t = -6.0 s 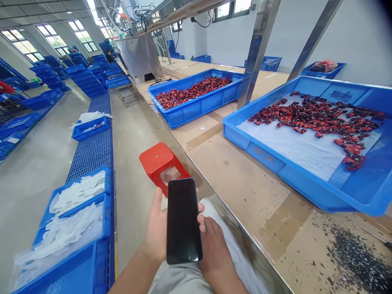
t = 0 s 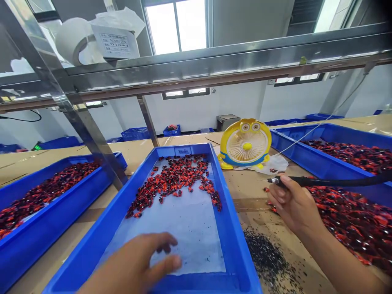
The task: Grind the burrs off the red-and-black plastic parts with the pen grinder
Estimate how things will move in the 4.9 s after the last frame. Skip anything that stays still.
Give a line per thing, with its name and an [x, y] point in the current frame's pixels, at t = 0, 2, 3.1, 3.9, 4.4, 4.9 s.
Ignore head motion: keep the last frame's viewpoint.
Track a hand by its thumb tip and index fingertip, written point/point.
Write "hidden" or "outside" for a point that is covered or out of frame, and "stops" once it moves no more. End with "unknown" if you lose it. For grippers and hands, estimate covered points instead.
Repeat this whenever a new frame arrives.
black pen grinder: [297, 181] [284, 195] [307, 196] [299, 229] [317, 261] [283, 219]
red-and-black plastic part: hidden hidden [247, 232] [259, 249] [282, 274] [256, 233]
right hand: [278, 174]/[278, 183] [262, 193]/[262, 197] [281, 194]/[278, 191] [280, 226]/[280, 232] [297, 237]/[295, 244] [271, 221]/[268, 221]

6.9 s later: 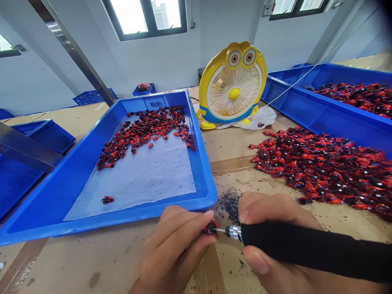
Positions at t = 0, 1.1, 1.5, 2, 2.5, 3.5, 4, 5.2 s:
black pen grinder: [297, 245] [300, 248] [302, 251] [299, 248] [293, 246] [297, 251] [289, 248] [291, 244]
right hand: [236, 244]/[247, 227] [234, 249]/[245, 231] [235, 249]/[249, 235] [235, 245]/[250, 234] [232, 234]/[247, 231] [229, 240]/[247, 234] [235, 239]/[249, 239] [236, 234]/[247, 235]

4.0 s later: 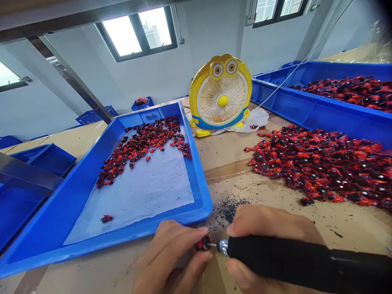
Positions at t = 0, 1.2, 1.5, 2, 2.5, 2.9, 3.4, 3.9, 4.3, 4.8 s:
black pen grinder: [281, 260] [283, 256] [286, 251] [285, 253] [311, 243] [311, 241] [305, 249] [285, 259] [283, 268] [291, 274]
red-and-black plastic part: [204, 243] [209, 245] [205, 241] [204, 245] [203, 245] [202, 244] [201, 244] [206, 245] [206, 248] [208, 250]
left hand: [204, 245]/[207, 232] [205, 249]/[208, 236] [206, 248]/[209, 232] [206, 250]/[208, 234] [207, 254]/[205, 236] [206, 252]/[204, 233] [203, 255]/[202, 231] [209, 256]/[208, 235] [210, 258]/[210, 238] [213, 259]/[211, 240]
right hand: [228, 254]/[240, 253] [229, 248]/[238, 249] [228, 246]/[236, 244] [224, 248]/[235, 240] [261, 249]/[257, 228] [263, 247]/[253, 226] [253, 264]/[249, 235] [226, 267]/[237, 245] [228, 272]/[240, 258] [220, 263]/[243, 257]

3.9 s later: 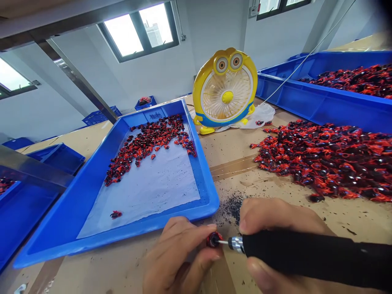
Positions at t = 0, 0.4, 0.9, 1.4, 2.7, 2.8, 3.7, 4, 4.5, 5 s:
black pen grinder: [297, 253] [295, 262] [304, 268] [301, 269] [294, 258] [294, 259] [309, 250] [327, 246] [325, 237] [318, 235]
left hand: [216, 250]/[216, 230] [218, 252]/[217, 233] [222, 254]/[218, 234] [225, 252]/[219, 236] [220, 245]/[219, 232] [221, 246]/[219, 232] [223, 255]/[219, 236] [221, 254]/[218, 231] [216, 250]/[213, 227] [218, 245]/[216, 223]
right hand: [235, 260]/[246, 239] [238, 265]/[249, 252] [230, 257]/[253, 251] [240, 263]/[258, 259] [213, 264]/[241, 254] [224, 253]/[252, 262] [256, 244]/[263, 238] [284, 243]/[274, 230] [261, 241]/[268, 229] [253, 236]/[259, 221]

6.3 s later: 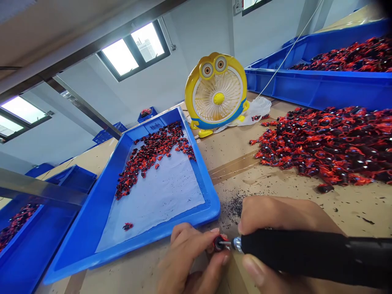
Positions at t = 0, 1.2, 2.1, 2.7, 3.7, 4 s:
black pen grinder: [295, 252] [288, 249] [315, 238] [297, 258] [322, 238] [322, 247]
red-and-black plastic part: [220, 243] [220, 246] [222, 250] [224, 252] stops
left hand: [221, 245]/[218, 233] [218, 244]/[219, 237] [228, 260]/[221, 239] [228, 255]/[224, 242] [234, 261]/[224, 246] [234, 267]/[223, 241]
right hand: [237, 246]/[253, 252] [239, 242]/[252, 255] [214, 272]/[234, 224] [244, 249]/[258, 252] [288, 259]/[271, 229] unknown

